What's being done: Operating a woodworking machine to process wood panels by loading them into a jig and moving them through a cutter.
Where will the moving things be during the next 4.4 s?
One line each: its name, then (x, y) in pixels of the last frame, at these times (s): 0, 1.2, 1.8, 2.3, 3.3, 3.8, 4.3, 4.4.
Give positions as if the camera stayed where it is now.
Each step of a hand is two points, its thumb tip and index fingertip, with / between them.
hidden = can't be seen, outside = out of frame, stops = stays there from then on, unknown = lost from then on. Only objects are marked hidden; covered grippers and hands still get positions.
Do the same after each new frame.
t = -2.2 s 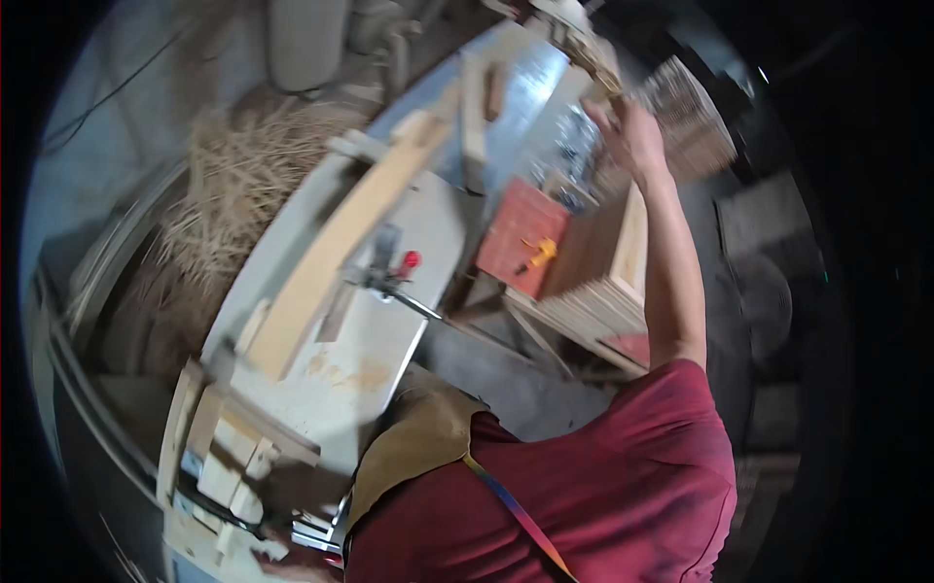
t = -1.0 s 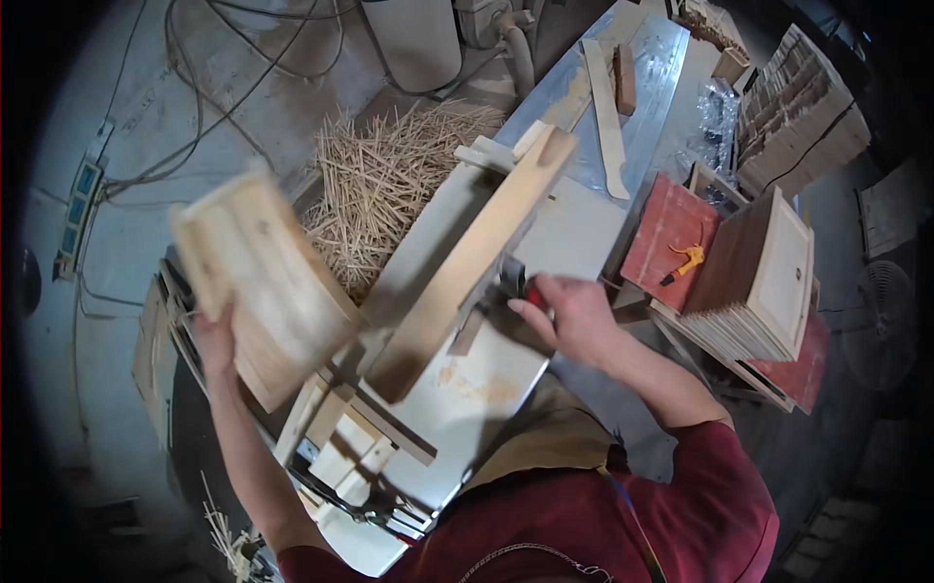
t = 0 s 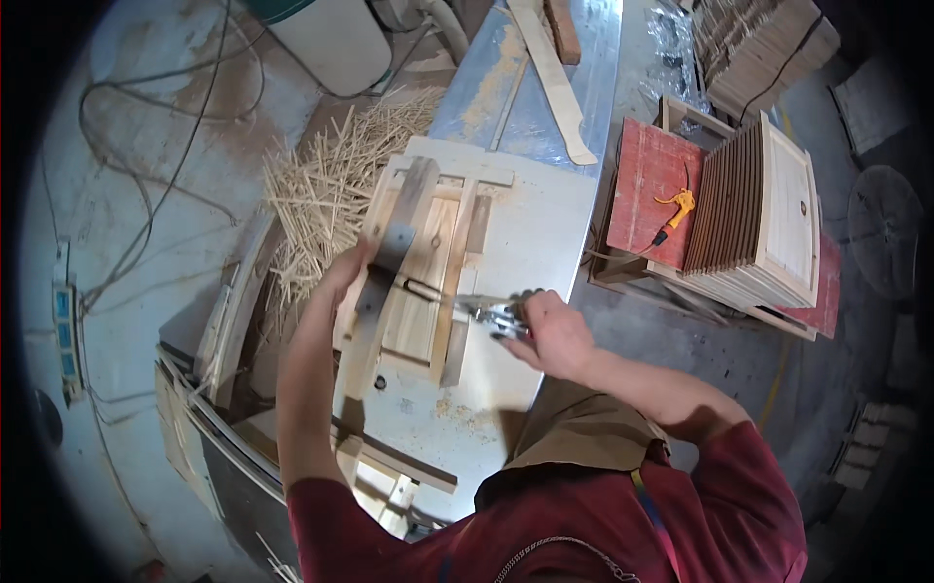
framed wooden panel: (417, 277) (433, 290) stops
red-handled toggle clamp with wooden bar: (445, 299) (473, 309) stops
metal sliding saw table with jig board: (482, 321) (450, 353) (474, 315) (494, 224) (510, 168) (506, 169) (504, 144) (514, 118)
left hand: (369, 238)/(375, 250) (479, 506)/(484, 502) (542, 428)/(534, 431) (546, 274)/(550, 271) (562, 274)/(580, 288) (564, 279)/(576, 297) (547, 302)/(551, 312) (535, 251)/(537, 265)
right hand: (517, 340)/(537, 311) (539, 134)/(554, 128) (519, 188)/(537, 172) (573, 12)/(566, 8) outside outside (617, 0)/outside outside

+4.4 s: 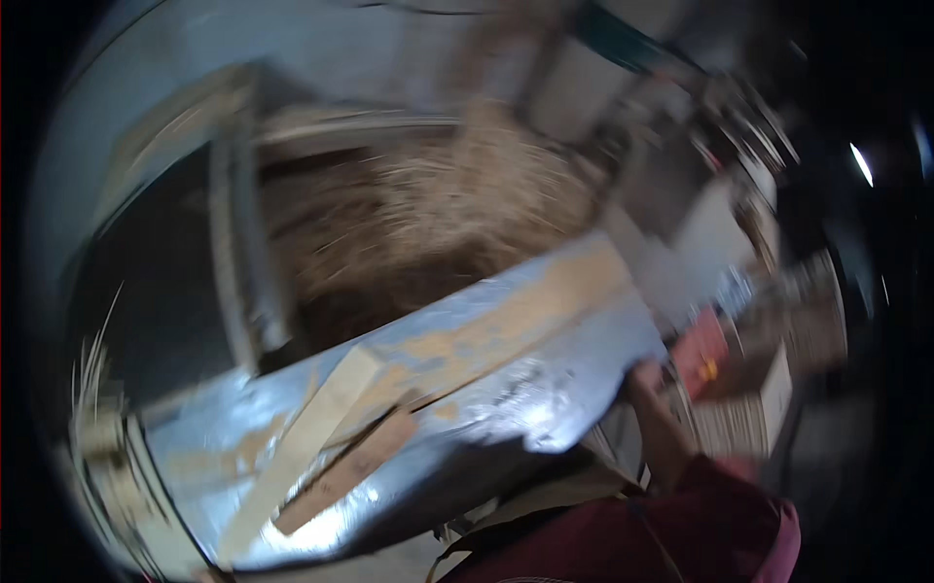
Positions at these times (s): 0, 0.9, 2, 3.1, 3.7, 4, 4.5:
left hand: (200, 530)/(204, 531) outside unknown
right hand: (645, 363)/(654, 363) (230, 510)/(220, 489) (153, 567)/(149, 555) unknown

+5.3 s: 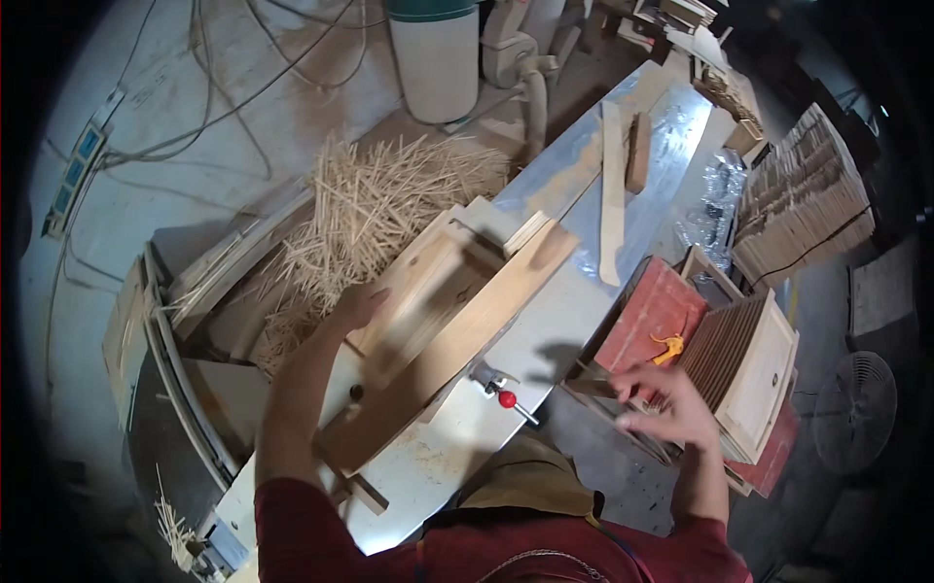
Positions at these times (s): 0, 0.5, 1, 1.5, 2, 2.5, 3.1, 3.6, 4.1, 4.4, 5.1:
framed wooden panel: (430, 289) (130, 419) (276, 470) (301, 472) (302, 486) stops
framed wooden panel: (759, 375) (759, 375) (759, 375) (759, 375) (759, 375) (759, 375) (508, 412) (267, 287) (401, 308) (426, 310) (433, 341)
red-handled toggle clamp with wooden bar: (482, 372) (482, 372) (482, 372) (482, 372) (482, 372) (482, 372) (482, 372) (474, 365) (476, 371) (469, 350) (475, 375)
red-handled toggle clamp with wooden bar: (321, 576) (321, 576) (315, 577) (308, 536) (327, 515) (324, 529) (321, 549) stops
metal sliding saw table with jig board: (474, 386) (474, 386) (474, 386) (474, 386) (474, 386) (474, 386) (474, 386) (474, 386) (474, 386) (474, 386) (435, 397)
left hand: (398, 298)/(388, 290) (164, 448)/(172, 444) (329, 573)/outside outside (360, 526)/(351, 534) (296, 481)/(248, 463) (168, 474)/(213, 417) (235, 310)/(224, 303) (392, 296)/(376, 298) (398, 283)/(384, 286) (402, 523)/(421, 530)
right hand: (626, 426)/(624, 385) (137, 305)/(147, 273) (248, 447)/(247, 435) (272, 447)/(270, 440) (246, 454)/(219, 430) (731, 444)/(768, 402) (533, 553)/(509, 569) (497, 407)/(521, 397) (510, 417)/(533, 407) (535, 434)/(544, 426) (574, 256)/(595, 266)

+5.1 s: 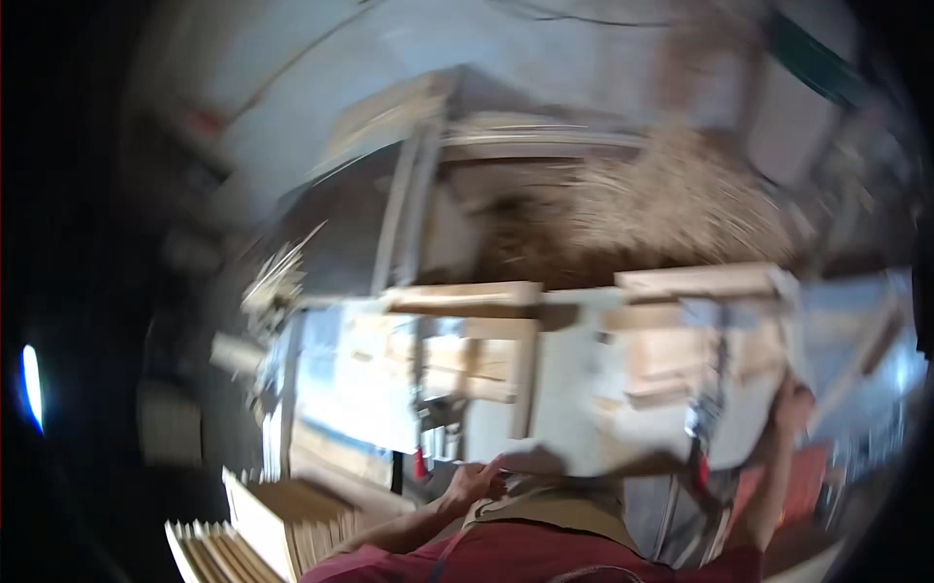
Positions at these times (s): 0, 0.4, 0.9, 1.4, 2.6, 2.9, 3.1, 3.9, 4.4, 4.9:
metal sliding saw table with jig board: (598, 379) (635, 371) (629, 362) (625, 340) (622, 366) (616, 366) (606, 367) (656, 377) (755, 341) (629, 360)
left hand: (506, 453)/(506, 470) (481, 450)/(487, 452) (471, 440)/(473, 438) (611, 461)/(597, 457) (670, 444)/(665, 448) (740, 410)/(724, 429) (740, 410)/(733, 420) (734, 404)/(737, 400) (792, 332)/(794, 337) (816, 418)/(810, 424)
right hand: (799, 369)/(800, 389) (806, 371)/(823, 364) (758, 345)/(771, 350) (752, 355)/(764, 360) (888, 330)/(892, 335) (879, 333)/(885, 333) (870, 341)/(876, 331) (870, 341)/(869, 344) (900, 326)/(892, 338) (904, 305)/(904, 307)

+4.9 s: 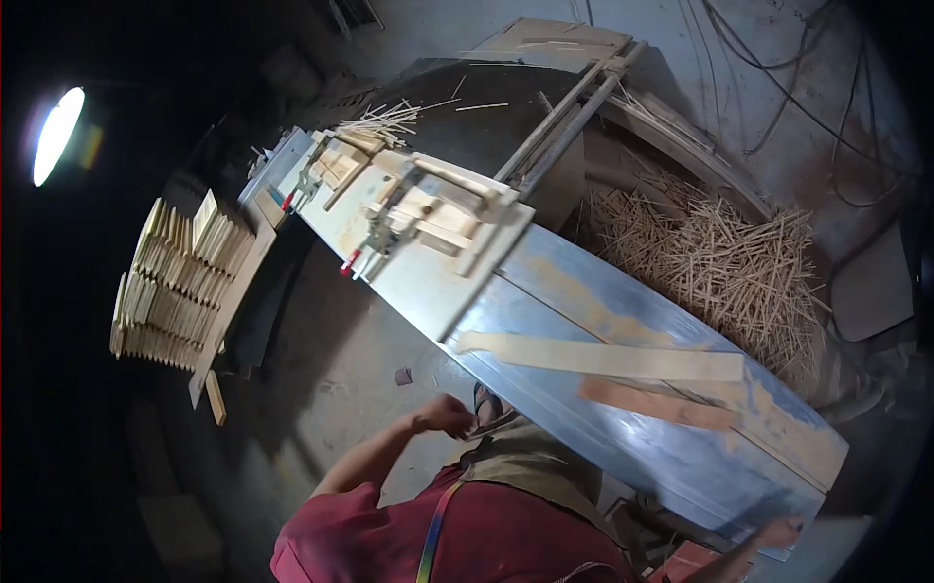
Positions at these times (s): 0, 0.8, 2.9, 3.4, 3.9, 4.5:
framed wooden panel: (339, 160) (339, 160) (306, 107) (234, 188) (217, 226) (220, 215)
red-handled toggle clamp with wooden bar: (382, 226) (372, 216) hidden hidden hidden (341, 213)
red-handled toggle clamp with wooden bar: (306, 178) (303, 178) (284, 184) stops
left hand: (480, 418)/(477, 421) (313, 209)/(310, 211) (265, 193)/(273, 195) (218, 187)/(223, 185) (219, 223)/(212, 224) (249, 157)/(251, 153)
right hand: (810, 513)/(810, 517) (352, 252)/(381, 262) (319, 80)/(324, 86) (248, 148)/(250, 164) (226, 206)/(226, 205) (285, 230)/(290, 228)

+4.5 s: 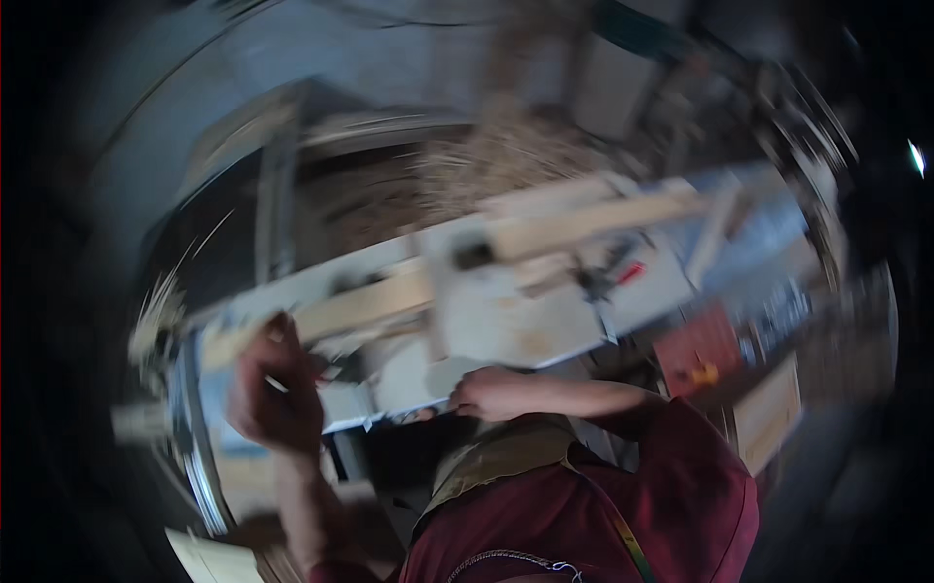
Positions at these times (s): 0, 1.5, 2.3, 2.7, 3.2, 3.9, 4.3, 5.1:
framed wooden panel: (555, 233) (368, 292) (375, 298) stops
framed wooden panel: (768, 412) (768, 412) (768, 412) (768, 412) (832, 360) (497, 137) (556, 226) (568, 248)
red-handled toggle clamp with wooden bar: (601, 267) (601, 267) (601, 267) (601, 267) (601, 267) (629, 270) (621, 281) (595, 260)
red-handled toggle clamp with wooden bar: (339, 361) (315, 348) (346, 326) (362, 330) stops
left hand: (303, 332)/(294, 316) (363, 381)/(346, 377) (399, 373)/(386, 391) (381, 367)/(363, 372) (559, 274)/(561, 275) (454, 147)/(451, 139) (545, 208)/(529, 203) (567, 209)/(545, 197)
right hand: (469, 418)/(465, 409) (358, 249)/(359, 243) (419, 216)/(412, 193) (756, 402)/(786, 395) (807, 420)/(820, 397) (645, 281)/(654, 281) (647, 287)/(656, 292) (614, 301)/(632, 300)

